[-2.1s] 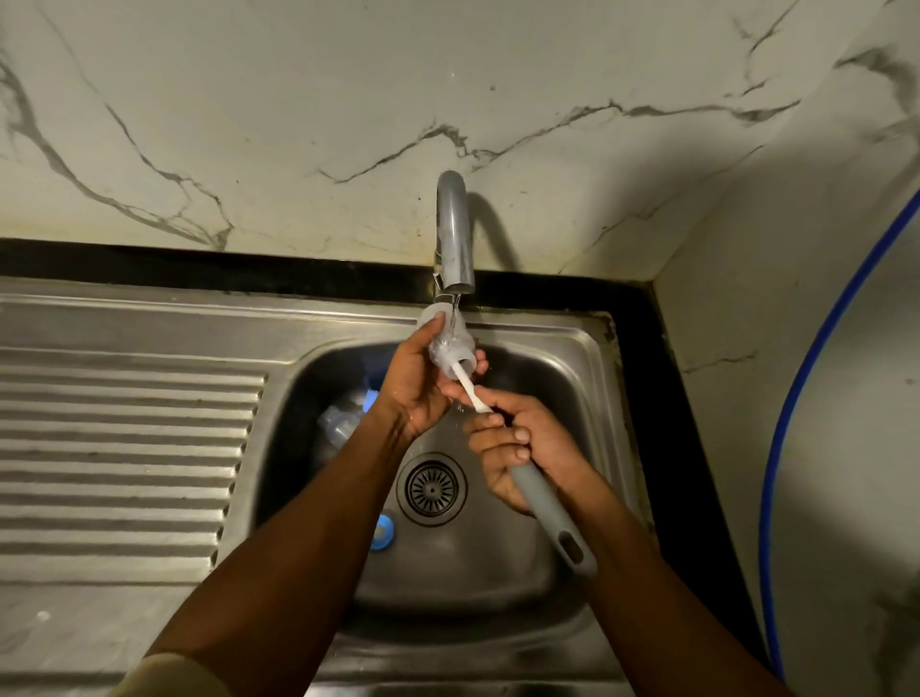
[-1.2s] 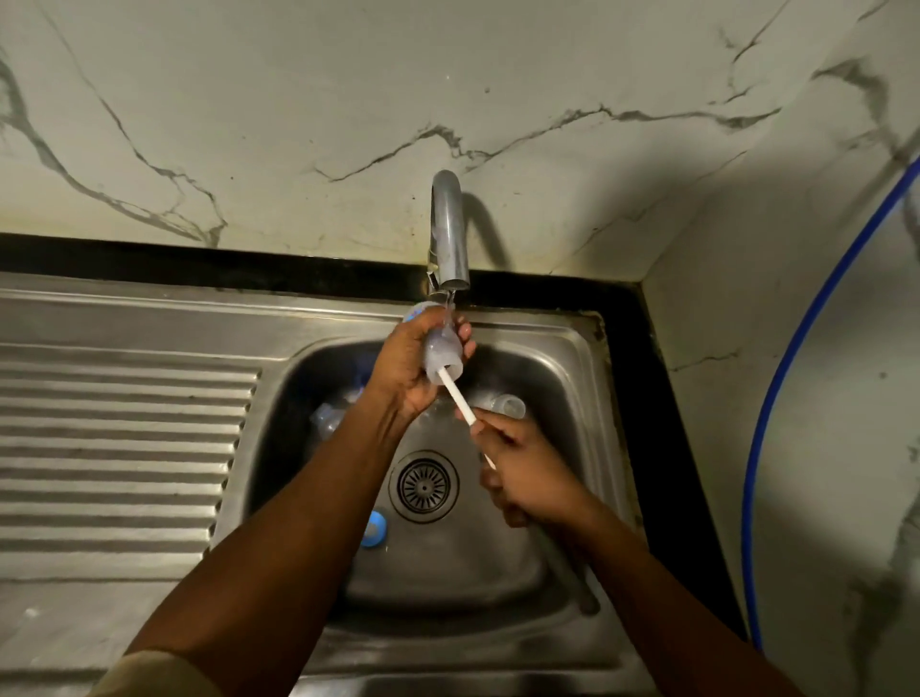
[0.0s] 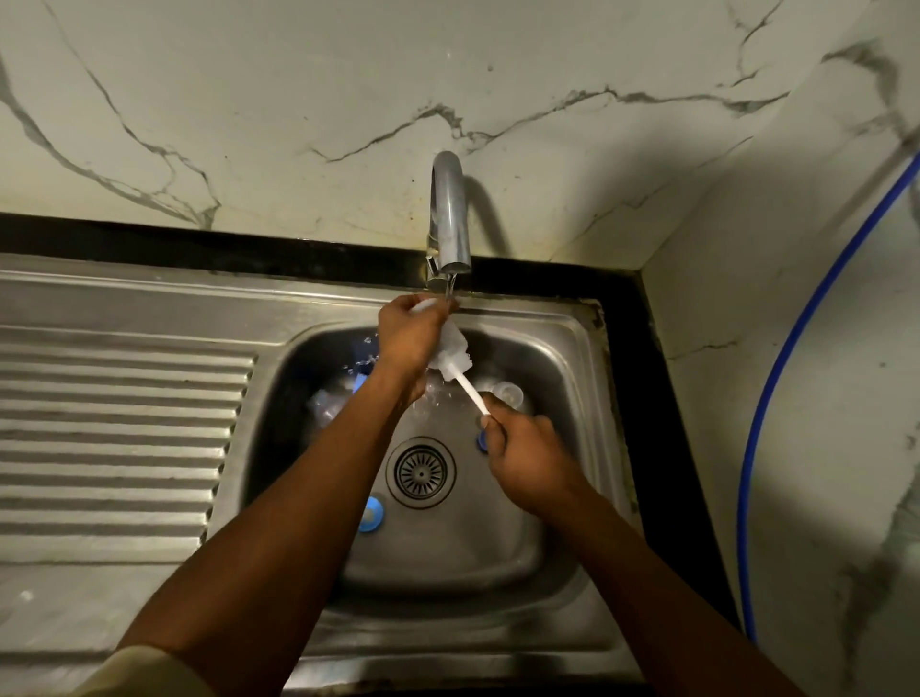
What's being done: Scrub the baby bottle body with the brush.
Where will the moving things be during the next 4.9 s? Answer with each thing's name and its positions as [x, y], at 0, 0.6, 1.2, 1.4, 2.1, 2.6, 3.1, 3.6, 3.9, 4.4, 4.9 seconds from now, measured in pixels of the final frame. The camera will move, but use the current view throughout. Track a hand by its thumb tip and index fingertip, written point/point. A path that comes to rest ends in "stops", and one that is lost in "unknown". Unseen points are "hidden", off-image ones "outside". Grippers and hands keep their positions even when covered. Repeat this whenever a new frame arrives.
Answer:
clear baby bottle body with blue print: [444, 341] [440, 334] [436, 343] [406, 327] [392, 314] [404, 324] [438, 313] [425, 335] [402, 335] [401, 329] [428, 321]
grey and white bottle brush: [494, 431] [493, 431] [494, 446] [504, 469] [491, 468] [502, 468] [510, 443] [497, 449] [489, 487] [500, 473] [499, 429]
left hand: [450, 304]/[443, 306] [436, 295]/[435, 303] [440, 304]/[429, 308] [409, 291]/[416, 297] [401, 271]/[415, 275] [425, 289]/[425, 293] [441, 305]/[412, 290] [435, 324]/[421, 305] [423, 309]/[425, 308] [425, 304]/[425, 303] [444, 316]/[418, 299]
right hand: [490, 413]/[479, 403] [484, 413]/[472, 422] [482, 431]/[471, 408] [474, 423]/[439, 414] [457, 412]/[417, 404] [470, 417]/[440, 406] [487, 410]/[470, 394] [485, 427]/[468, 408] [460, 438]/[424, 431] [470, 424]/[441, 416] [480, 404]/[465, 396]

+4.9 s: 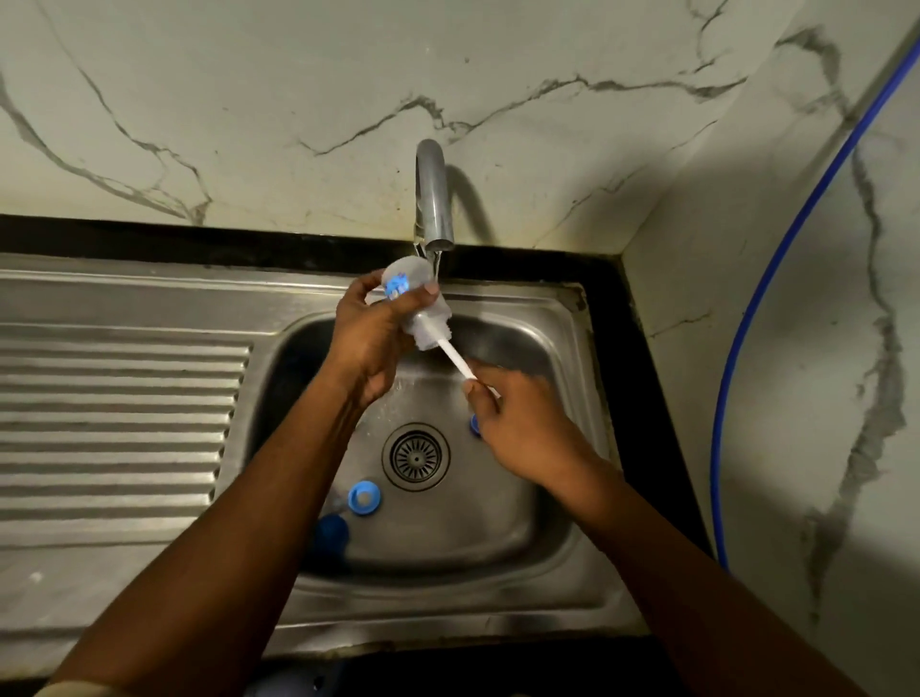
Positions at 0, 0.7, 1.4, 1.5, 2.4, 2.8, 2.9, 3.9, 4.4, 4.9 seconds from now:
clear baby bottle body with blue print: [417, 303] [400, 283] [381, 278] [389, 283] [405, 302] [401, 305] [401, 314] [418, 332] [434, 349] [425, 346]
grey and white bottle brush: [487, 400] [509, 437] [494, 413] [502, 441] [501, 462] [501, 461] [500, 432] [532, 470] [504, 462] [481, 447]
left hand: [431, 297]/[407, 283] [405, 262]/[420, 260] [425, 274]/[391, 277] [415, 264]/[416, 270] [416, 277]/[440, 283] [411, 275]/[426, 284] [433, 294]/[424, 304] [421, 353]/[415, 295] [440, 342]/[440, 318] [426, 338]/[429, 314]
right hand: [468, 376]/[454, 370] [475, 384]/[436, 379] [483, 395]/[466, 389] [470, 396]/[443, 392] [473, 411]/[444, 405] [473, 412]/[445, 406] [483, 422]/[469, 408] [488, 419]/[464, 428] [478, 393]/[457, 392] [455, 383]/[431, 384]

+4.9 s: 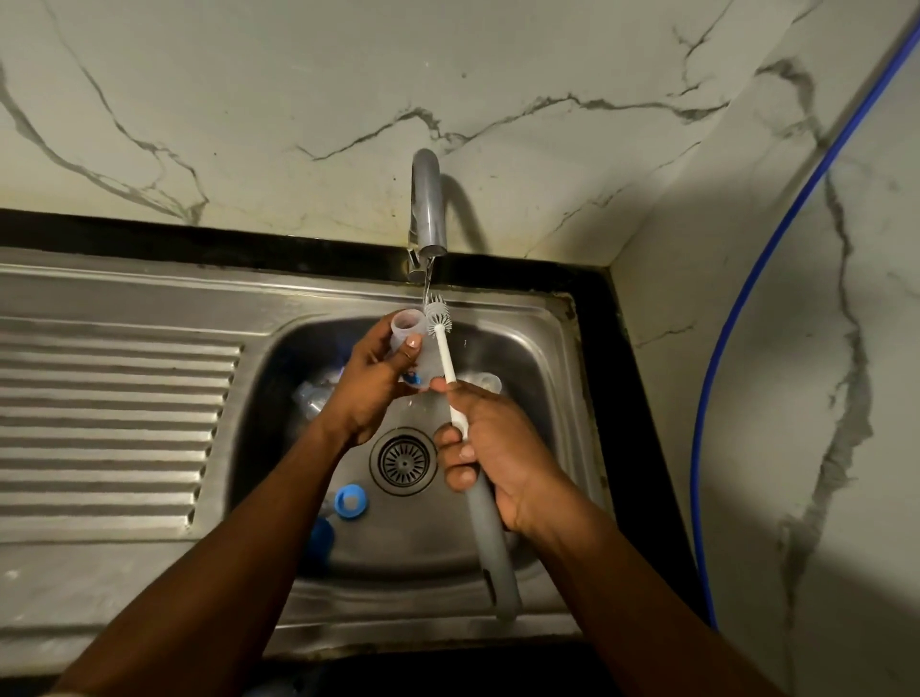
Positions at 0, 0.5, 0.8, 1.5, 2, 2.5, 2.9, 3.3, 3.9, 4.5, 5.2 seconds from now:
clear baby bottle body with blue print: [417, 349] [406, 327] [407, 319] [424, 326] [403, 328] [417, 329] [424, 328] [419, 326] [413, 326] [414, 321] [406, 313]
grey and white bottle brush: [469, 448] [452, 441] [439, 417] [459, 410] [444, 449] [461, 411] [465, 410] [461, 417] [451, 459] [454, 443] [450, 449]
left hand: [417, 342]/[421, 319] [394, 312]/[409, 303] [382, 295]/[412, 298] [402, 298]/[425, 314] [382, 276]/[413, 304] [400, 284]/[428, 310] [421, 327]/[443, 333] [461, 344]/[448, 330] [455, 326]/[423, 315] [449, 325]/[410, 304] [433, 322]/[409, 303]
right hand: [445, 385]/[422, 386] [426, 374]/[404, 375] [415, 358]/[394, 358] [425, 353]/[412, 357] [411, 374]/[388, 379] [430, 354]/[412, 353] [429, 352]/[415, 355] [437, 360]/[412, 372] [423, 392]/[399, 392] [423, 386]/[401, 398] [418, 382]/[393, 391]

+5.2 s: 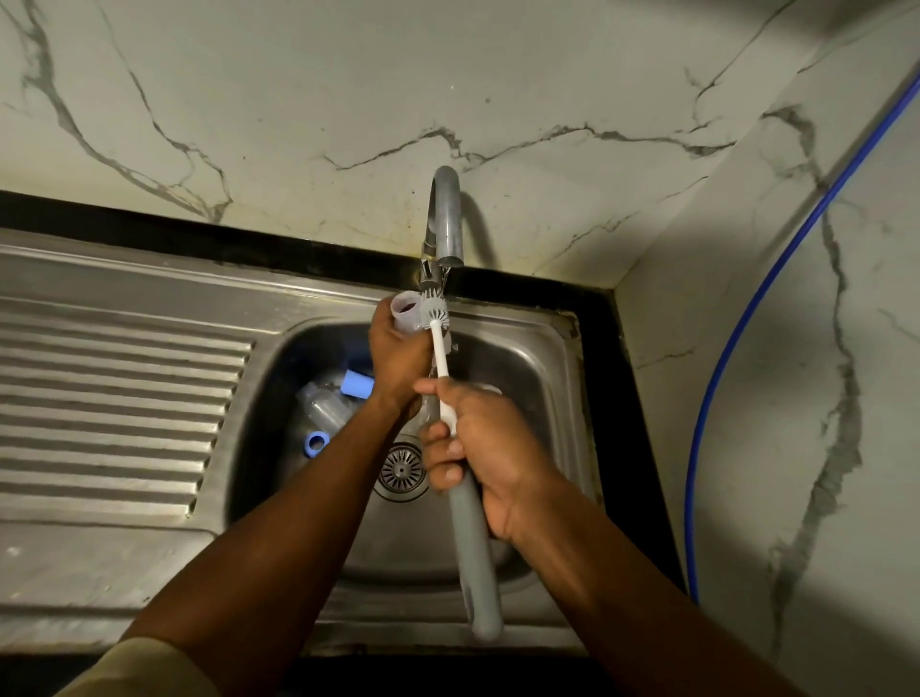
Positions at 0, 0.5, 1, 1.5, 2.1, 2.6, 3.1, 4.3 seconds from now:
grey and white bottle brush: [456, 451] [476, 424] [466, 418] [453, 406] [466, 386] [471, 418] [481, 444] [493, 448]
left hand: [442, 330]/[420, 310] [453, 344]/[423, 320] [477, 337]/[443, 318] [445, 326]/[438, 311] [445, 339]/[438, 316] [448, 326]/[423, 311] [434, 285]/[442, 292] [407, 281]/[414, 299]
right hand: [429, 385]/[404, 392] [446, 372]/[423, 375] [438, 361]/[417, 366] [426, 348]/[414, 357] [440, 343]/[433, 343] [441, 354]/[426, 353] [465, 393]/[445, 402] [465, 407]/[455, 364]

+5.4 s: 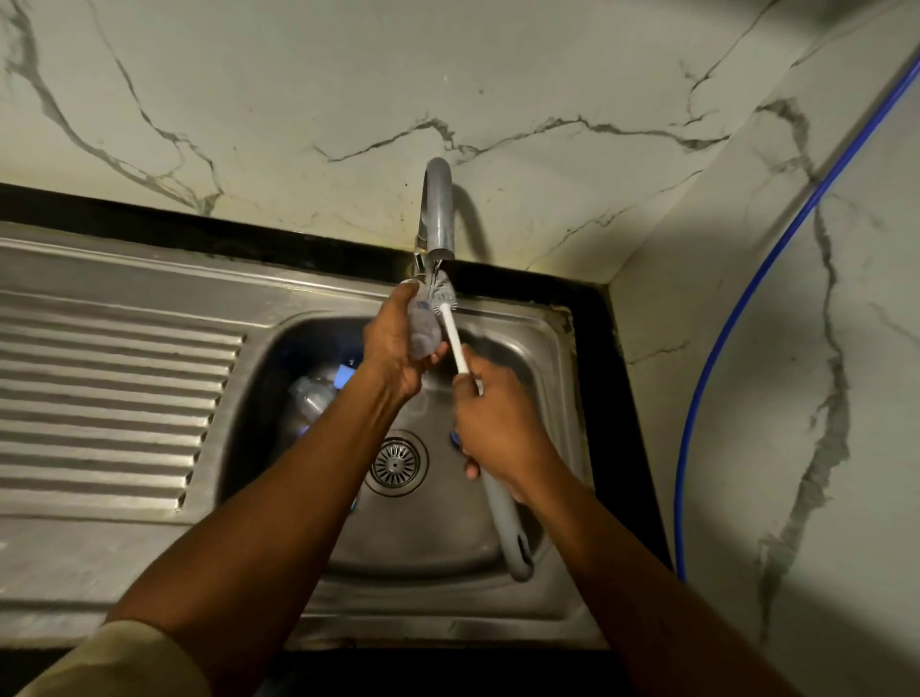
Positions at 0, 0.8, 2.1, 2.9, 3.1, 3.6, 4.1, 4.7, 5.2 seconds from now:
clear baby bottle body with blue print: [421, 322] [390, 313] [405, 313] [426, 315] [416, 314] [404, 316] [429, 316] [391, 306] [434, 311]
grey and white bottle brush: [476, 417] [474, 446] [479, 442] [491, 422] [483, 432] [486, 435] [495, 411] [458, 450] [482, 408]
left hand: [420, 286]/[432, 305] [405, 273]/[407, 300] [415, 276]/[425, 288] [415, 277]/[433, 296] [396, 268]/[427, 297] [389, 289]/[414, 304] [419, 286]/[440, 302] [371, 288]/[413, 295] [427, 286]/[450, 301]
right hand: [463, 372]/[453, 340] [449, 405]/[435, 365] [459, 392]/[451, 352] [475, 377]/[464, 347] [469, 383]/[463, 347] [467, 386]/[457, 350] [479, 365]/[467, 334] [440, 401]/[437, 353] [468, 367]/[463, 329]

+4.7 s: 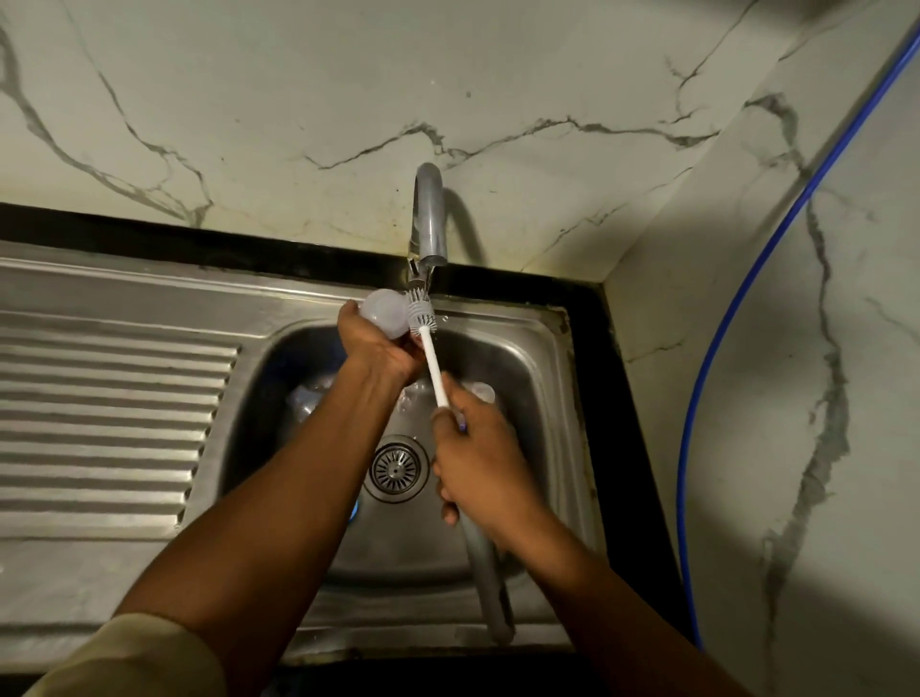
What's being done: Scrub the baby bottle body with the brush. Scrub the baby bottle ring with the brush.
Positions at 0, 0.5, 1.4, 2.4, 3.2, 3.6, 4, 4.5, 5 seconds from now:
clear baby bottle body with blue print: [385, 315] [429, 319] [396, 319] hidden [365, 536] stops
grey and white bottle brush: [457, 457] [480, 414] [481, 451] [496, 490] [498, 505] [479, 473] [514, 438] [507, 426] [499, 444]
small clear bottle nipple: hidden hidden hidden [308, 510] [385, 398] [429, 334] [405, 328] [415, 290] [414, 300]
left hand: [366, 295]/[408, 301] [422, 292]/[445, 306] [394, 295]/[427, 313] [382, 573]/[392, 516] [318, 485]/[302, 479] [426, 334]/[438, 332] [407, 324]/[425, 315] [415, 297]/[439, 294] [434, 282]/[442, 288]
right hand: [438, 408]/[434, 360] [465, 373]/[459, 334] [460, 404]/[457, 357] [484, 451]/[472, 417] [481, 459]/[475, 421] [453, 421]/[435, 398] [477, 393]/[437, 388] [470, 373]/[442, 360] [470, 392]/[449, 382]

